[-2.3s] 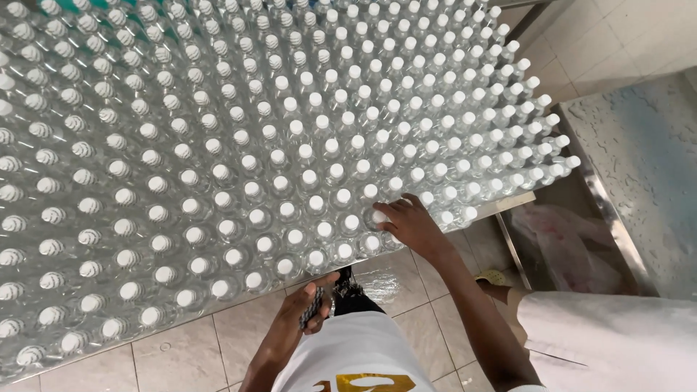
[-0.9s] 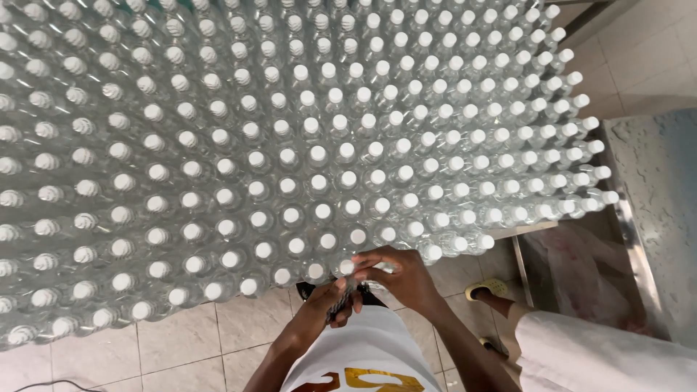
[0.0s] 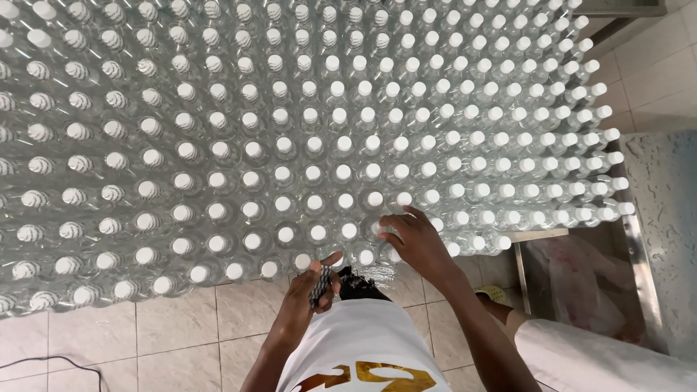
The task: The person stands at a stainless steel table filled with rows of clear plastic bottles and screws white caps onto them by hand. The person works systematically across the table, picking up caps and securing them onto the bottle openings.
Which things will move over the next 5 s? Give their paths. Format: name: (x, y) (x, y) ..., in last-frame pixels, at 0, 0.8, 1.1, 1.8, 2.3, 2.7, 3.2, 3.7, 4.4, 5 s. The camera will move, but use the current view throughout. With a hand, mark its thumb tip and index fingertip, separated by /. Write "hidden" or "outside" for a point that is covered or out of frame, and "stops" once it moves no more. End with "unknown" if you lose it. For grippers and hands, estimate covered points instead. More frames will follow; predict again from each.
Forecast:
stack of printed plastic cap seals: (320, 286) (337, 299) (329, 304) (274, 299) (280, 294) (279, 275) (343, 299) (333, 276) (356, 252) (375, 267)
clear plastic cap seal: hidden hidden (332, 284) (341, 232) (346, 232) (344, 233) hidden hidden hidden hidden
clear plastic cap seal: hidden hidden hidden hidden hidden hidden (349, 276) (408, 196) (407, 198) hidden
left hand: (316, 263)/(338, 253) (338, 277)/(346, 257) (331, 284)/(355, 283) (263, 281)/(286, 261) (266, 272)/(293, 255) (271, 254)/(289, 229) (348, 278)/(367, 281) (334, 253)/(349, 237) (356, 229)/(365, 218) (381, 245)/(400, 236)
right hand: (382, 234)/(381, 226) (346, 291)/(342, 267) (340, 290)/(339, 274) (348, 235)/(338, 223) (347, 238)/(351, 240) (345, 248)/(346, 231) (353, 282)/(351, 271) (417, 190)/(409, 183) (406, 209)/(400, 185) (381, 252)/(376, 237)

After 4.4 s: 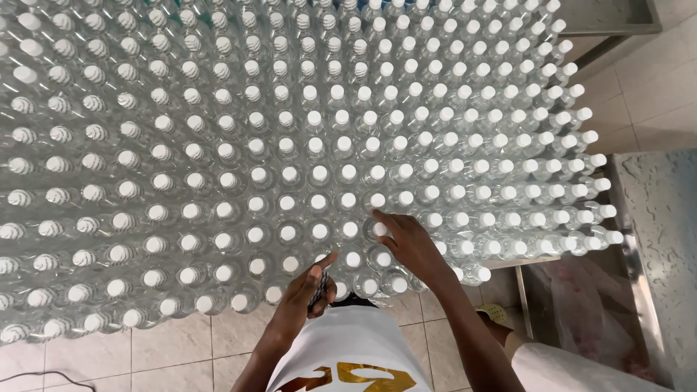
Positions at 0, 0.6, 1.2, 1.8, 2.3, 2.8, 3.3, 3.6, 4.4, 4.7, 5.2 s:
stack of printed plastic cap seals: (319, 290) (336, 308) (275, 299) (284, 306) (312, 313) (290, 316) (254, 312) (240, 322) (241, 315) (245, 315) (256, 318)
clear plastic cap seal: hidden (339, 285) (338, 232) (344, 232) (339, 239) hidden hidden hidden hidden hidden hidden
clear plastic cap seal: hidden hidden hidden hidden hidden (296, 287) (305, 239) (308, 238) (314, 235) stops
left hand: (317, 268)/(333, 252) (340, 286)/(365, 273) (265, 281)/(286, 258) (276, 283)/(298, 264) (306, 291)/(313, 258) (286, 291)/(305, 311) (243, 297)/(271, 277) (226, 308)/(254, 285) (228, 300)/(259, 281) (234, 300)/(263, 281) (248, 303)/(275, 284)
right hand: (380, 240)/(373, 216) (344, 290)/(340, 275) (345, 226)/(336, 219) (354, 237)/(355, 234) (315, 304)/(315, 282) (300, 292)/(299, 279) (306, 236)/(302, 223) (312, 234)/(305, 226) (317, 239)/(311, 227) (317, 241)/(310, 222) (315, 243)/(305, 227)

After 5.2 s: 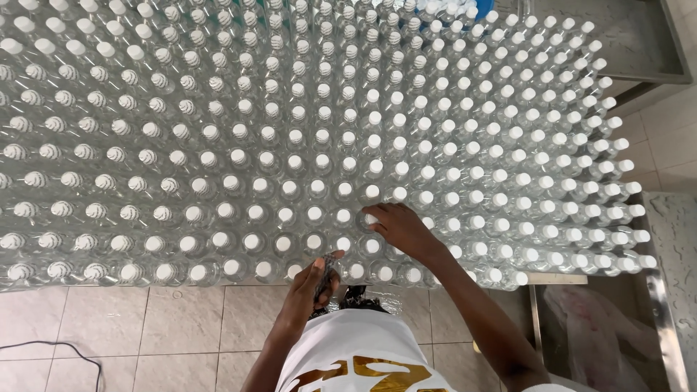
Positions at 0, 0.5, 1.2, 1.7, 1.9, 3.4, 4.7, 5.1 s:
stack of printed plastic cap seals: (323, 280) (348, 305) (377, 266) (386, 237) (388, 235) (352, 247) (358, 241) (342, 240)
clear plastic cap seal: hidden (357, 284) (436, 208) (434, 188) (431, 191) hidden hidden hidden
left hand: (320, 263)/(340, 253) (350, 285)/(365, 263) (382, 243)/(400, 242) (386, 213)/(397, 216) (387, 215)/(397, 214) (354, 225)/(375, 227) (360, 217)/(373, 209) (341, 216)/(358, 214)
right hand: (372, 226)/(363, 211) (358, 294)/(359, 275) (437, 203)/(433, 195) (436, 196)/(432, 187) (434, 199)/(431, 185) (433, 205)/(421, 183) (401, 184)/(401, 178) (406, 183)/(398, 178)

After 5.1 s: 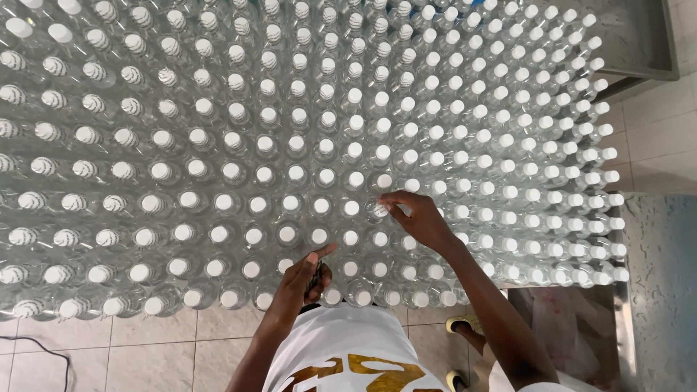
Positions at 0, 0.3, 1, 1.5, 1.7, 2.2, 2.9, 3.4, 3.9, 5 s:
stack of printed plastic cap seals: (315, 279) (322, 276) (324, 281) (344, 288) (340, 290) (310, 277) (306, 275) (320, 276) (352, 277) (350, 272)
clear plastic cap seal: hidden hidden hidden (346, 265) (344, 263) (350, 204) (352, 208) hidden hidden hidden
clear plastic cap seal: hidden hidden hidden hidden hidden hidden hidden hidden (360, 254) (413, 184)
left hand: (314, 255)/(334, 244) (324, 252)/(343, 242) (321, 256)/(342, 246) (346, 268)/(355, 243) (341, 263)/(358, 247) (305, 255)/(323, 239) (298, 250)/(325, 242) (314, 246)/(338, 238) (356, 252)/(375, 249) (352, 245)/(366, 238)
right hand: (388, 206)/(380, 200) (385, 214)/(384, 206) (384, 219)/(376, 205) (344, 278)/(343, 260) (345, 271)/(342, 255) (355, 198)/(345, 192) (352, 217)/(347, 199) (342, 244)/(340, 222) (365, 253)/(364, 244) (413, 193)/(413, 172)

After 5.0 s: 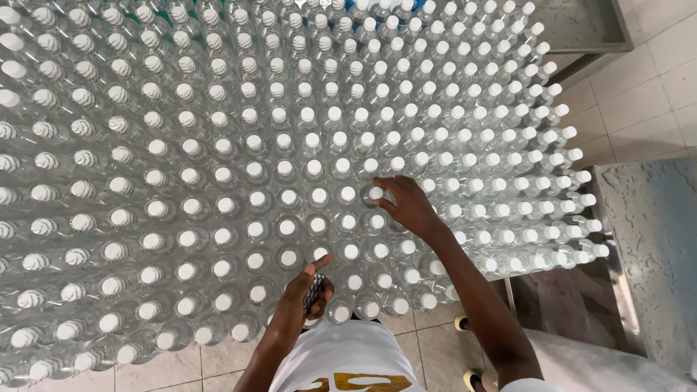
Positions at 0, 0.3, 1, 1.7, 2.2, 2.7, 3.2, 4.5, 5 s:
stack of printed plastic cap seals: (315, 292) (317, 294) (323, 301) (290, 301) (294, 295) (307, 302) (291, 298) (280, 303) (316, 304)
clear plastic cap seal: hidden hidden (326, 275) (342, 192) (346, 193) hidden hidden hidden hidden
clear plastic cap seal: hidden hidden hidden hidden hidden (308, 271) (297, 256) (313, 202) hidden
left hand: (310, 265)/(330, 255) (315, 266)/(334, 253) (321, 267)/(351, 258) (281, 273)/(305, 256) (285, 269)/(311, 256) (299, 269)/(312, 242) (281, 273)/(303, 253) (269, 277)/(288, 255) (317, 278)/(341, 265)
right hand: (377, 202)/(375, 181) (386, 203)/(378, 184) (333, 278)/(328, 264) (346, 188)/(339, 181) (350, 201)/(339, 182) (309, 287)/(304, 268) (304, 257)/(295, 242) (317, 219)/(305, 203) (318, 288)/(314, 275)

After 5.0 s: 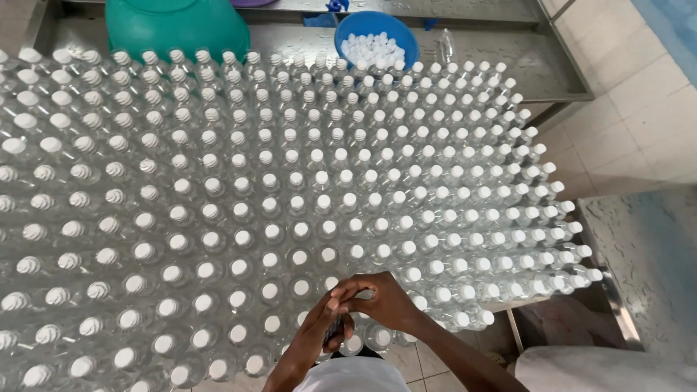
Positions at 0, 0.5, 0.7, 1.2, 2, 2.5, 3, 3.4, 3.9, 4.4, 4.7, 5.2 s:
stack of printed plastic cap seals: (334, 326) (314, 317) (310, 316) (322, 309) (330, 309) (292, 333) (298, 324) (321, 323) (298, 322) (279, 326) (283, 313) (296, 299)
clear plastic cap seal: (338, 303) (378, 190) (376, 194) (377, 196) hidden hidden hidden hidden hidden hidden hidden hidden
clear plastic cap seal: hidden hidden hidden hidden (335, 280) (348, 192) (351, 197) hidden hidden hidden hidden hidden
clear plastic cap seal: hidden hidden hidden hidden hidden hidden hidden (315, 297) (325, 206) (323, 199) (326, 200) (328, 221)
left hand: (335, 299)/(355, 288) (309, 292)/(327, 276) (306, 290)/(324, 277) (317, 283)/(335, 273) (322, 283)/(343, 272) (280, 306)/(302, 289) (286, 298)/(309, 283) (308, 288)/(329, 276) (286, 295)/(308, 278) (259, 302)/(294, 284) (267, 287)/(299, 269) (276, 273)/(309, 259)
right hand: (337, 308)/(333, 295) (379, 182)/(373, 177) (379, 191)/(374, 186) (378, 205)/(372, 179) (341, 272)/(333, 263) (347, 190)/(343, 186) (351, 206)/(343, 183) (315, 309)/(308, 293) (326, 203)/(319, 201) (323, 200)/(321, 195) (329, 205)/(331, 201) (325, 223)/(321, 213)

